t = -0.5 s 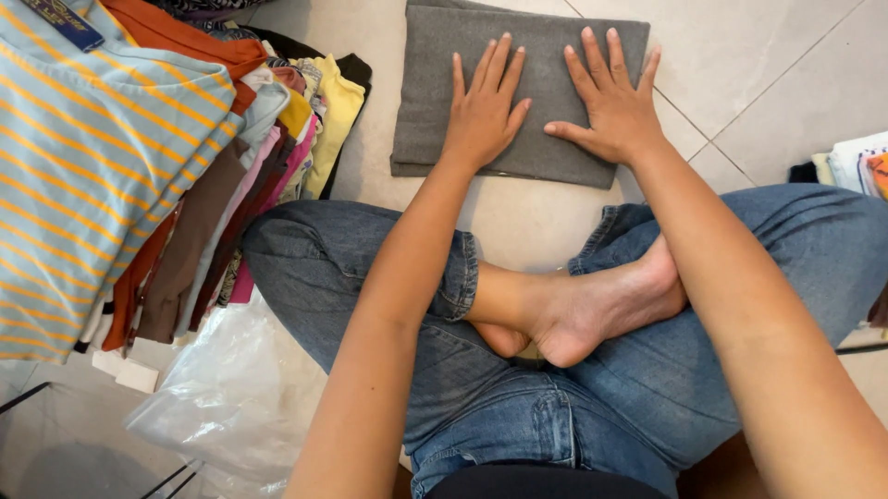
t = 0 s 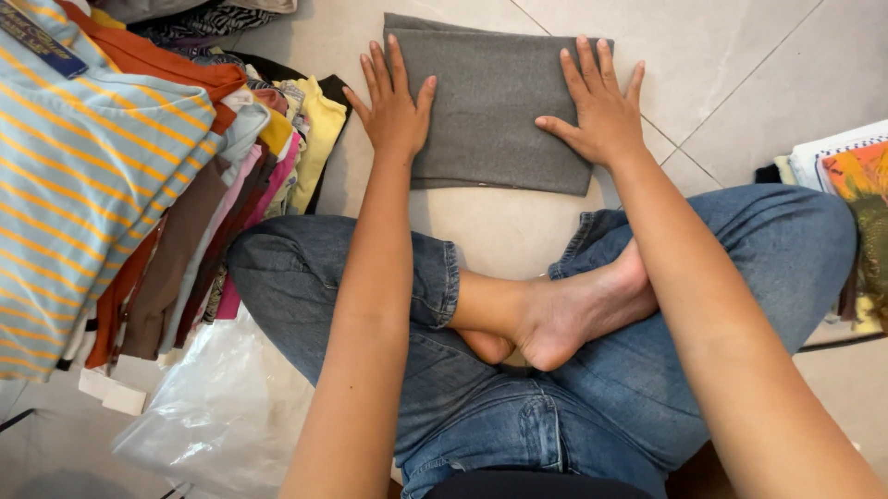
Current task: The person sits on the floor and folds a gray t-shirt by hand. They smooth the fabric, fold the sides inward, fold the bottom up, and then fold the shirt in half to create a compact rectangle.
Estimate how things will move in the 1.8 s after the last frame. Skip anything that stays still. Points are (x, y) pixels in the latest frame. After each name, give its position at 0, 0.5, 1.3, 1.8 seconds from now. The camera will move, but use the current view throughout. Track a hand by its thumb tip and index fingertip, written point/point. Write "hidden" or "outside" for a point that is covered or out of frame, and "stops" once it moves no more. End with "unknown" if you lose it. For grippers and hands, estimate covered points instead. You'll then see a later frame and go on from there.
folded gray t-shirt: (497, 107) (498, 75) (500, 83) (481, 96)
left hand: (431, 79)/(392, 41) (554, 168)/(520, 117) (539, 114)/(513, 100) (503, 108)/(496, 103)
right hand: (538, 119)/(562, 49) (599, 66)/(615, 61) (613, 64)/(631, 66) (565, 58)/(588, 42)

